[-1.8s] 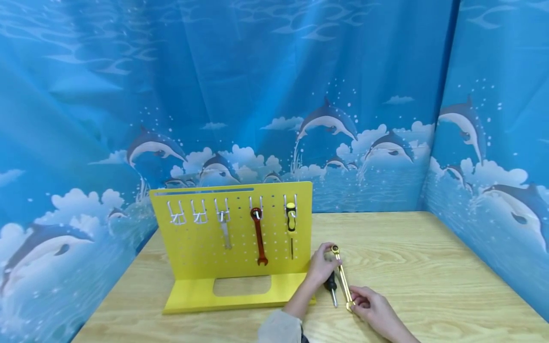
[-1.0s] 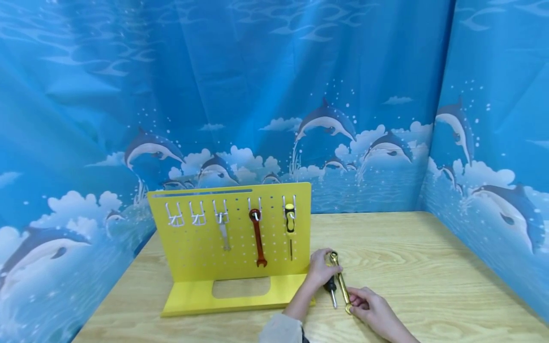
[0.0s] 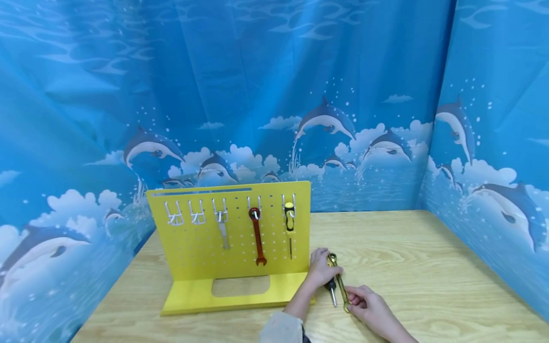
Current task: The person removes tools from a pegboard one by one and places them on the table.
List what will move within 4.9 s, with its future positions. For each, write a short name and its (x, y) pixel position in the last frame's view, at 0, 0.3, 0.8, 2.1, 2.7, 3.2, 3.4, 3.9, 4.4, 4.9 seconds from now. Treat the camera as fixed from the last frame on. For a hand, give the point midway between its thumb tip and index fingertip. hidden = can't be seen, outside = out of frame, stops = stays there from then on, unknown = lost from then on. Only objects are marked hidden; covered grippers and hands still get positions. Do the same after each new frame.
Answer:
small silver wrench: (223, 231) (223, 231) (223, 231) (223, 231) (223, 231) (226, 231) (228, 234) (230, 240) (233, 245) (257, 244)
left hand: (336, 261) (335, 260) (338, 255) (270, 243) (216, 232) (221, 230) (222, 229) (222, 228) (224, 231) (249, 228)
right hand: (345, 298) (345, 298) (350, 292) (289, 265) (234, 251) (229, 248) (230, 251) (233, 258) (237, 262) (259, 263)

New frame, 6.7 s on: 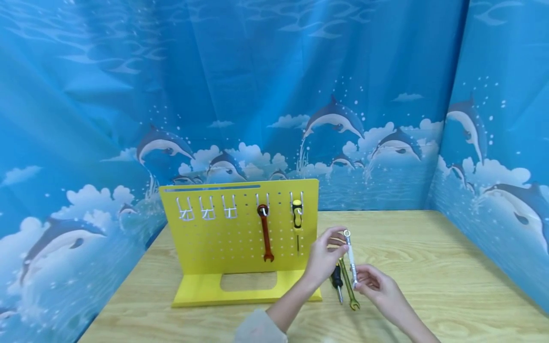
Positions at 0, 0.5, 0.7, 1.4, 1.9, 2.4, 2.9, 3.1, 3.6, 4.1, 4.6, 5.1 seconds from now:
small silver wrench: (352, 259) (357, 265) (356, 267) (355, 271) (357, 272) (357, 275) stops
left hand: (347, 238) (352, 244) (351, 248) (350, 255) (351, 257) (351, 260) (351, 263) (351, 263) (351, 263) (349, 257) (341, 252) (302, 245)
right hand: (352, 277) (360, 281) (360, 281) (358, 286) (360, 286) (360, 288) (360, 288) (360, 288) (359, 289) (364, 285) (364, 271) (330, 257)

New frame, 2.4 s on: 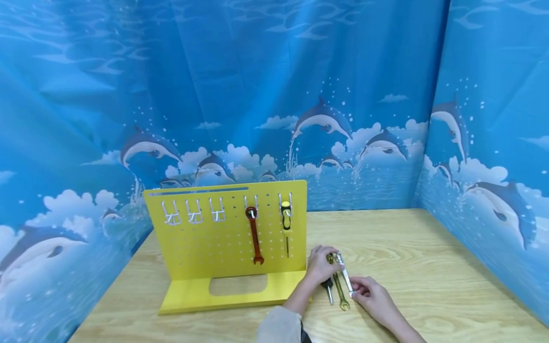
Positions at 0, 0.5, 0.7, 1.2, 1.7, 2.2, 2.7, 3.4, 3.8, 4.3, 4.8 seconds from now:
left hand: (341, 260) (341, 263) (341, 263) (341, 263) (338, 257) (330, 252) (292, 247) (251, 225) stops
right hand: (350, 288) (349, 288) (350, 288) (349, 289) (354, 284) (353, 270) (320, 258) (259, 253) (256, 259) (262, 271) (265, 276)

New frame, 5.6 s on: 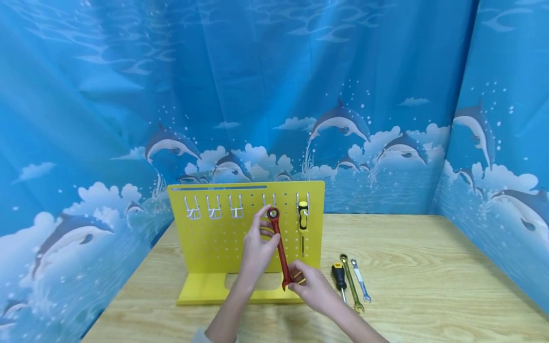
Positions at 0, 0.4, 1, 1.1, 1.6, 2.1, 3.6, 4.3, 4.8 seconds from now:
red combination wrench: (280, 249) (289, 252) (321, 255) (326, 255) (351, 255) (366, 258) (372, 272) (372, 275) (372, 278)
left hand: (274, 222) (284, 224) (316, 226) (321, 225) (346, 224) (362, 222) (361, 244) (362, 254) (361, 257)
right hand: (284, 281) (293, 287) (322, 288) (327, 288) (351, 288) (367, 290) (381, 299) stops

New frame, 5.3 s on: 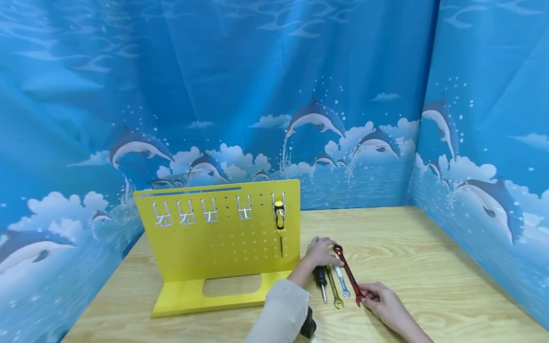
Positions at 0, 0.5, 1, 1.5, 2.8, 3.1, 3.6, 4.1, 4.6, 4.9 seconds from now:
yellow screwdriver with black accents: (280, 225) (280, 225) (280, 225) (280, 225) (282, 224) (283, 225) (284, 228) (287, 234) (293, 237) (302, 239)
left hand: (340, 255) (341, 255) (339, 247) (339, 238) (282, 212) (281, 212) (280, 212) (284, 216) (289, 218) (299, 218)
right hand: (359, 293) (358, 294) (363, 288) (359, 268) (281, 251) (280, 255) (282, 261) (283, 270) (286, 276) (297, 276)

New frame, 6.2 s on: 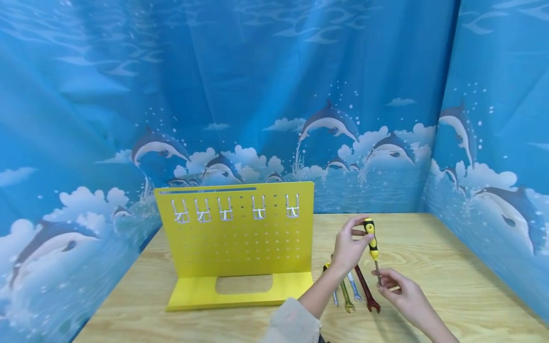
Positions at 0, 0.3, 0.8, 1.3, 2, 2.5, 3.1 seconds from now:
yellow screwdriver with black accents: (373, 248) (375, 252) (374, 260) (374, 266) (374, 270) stops
left hand: (371, 225) (372, 233) (369, 243) (367, 251) (368, 255) stops
right hand: (374, 280) (381, 285) (385, 290) (386, 294) stops

